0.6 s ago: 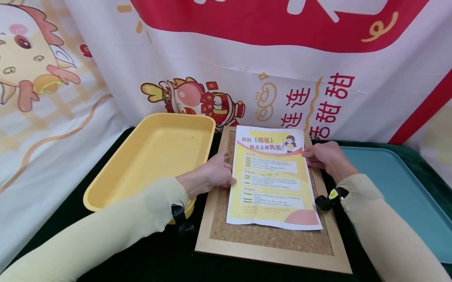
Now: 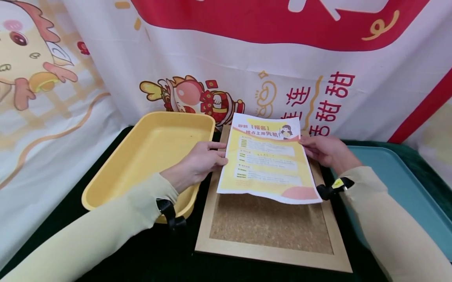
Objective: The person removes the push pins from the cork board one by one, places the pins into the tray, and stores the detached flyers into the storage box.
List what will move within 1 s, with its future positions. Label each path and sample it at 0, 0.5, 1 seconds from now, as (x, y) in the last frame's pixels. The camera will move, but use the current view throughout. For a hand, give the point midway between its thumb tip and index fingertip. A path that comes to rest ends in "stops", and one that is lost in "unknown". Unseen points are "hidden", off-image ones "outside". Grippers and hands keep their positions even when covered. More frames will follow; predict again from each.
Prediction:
yellow and white printed flyer: (268, 157) (246, 145) hidden
left hand: (225, 152) (203, 143) unknown
right hand: (294, 137) (279, 125) unknown

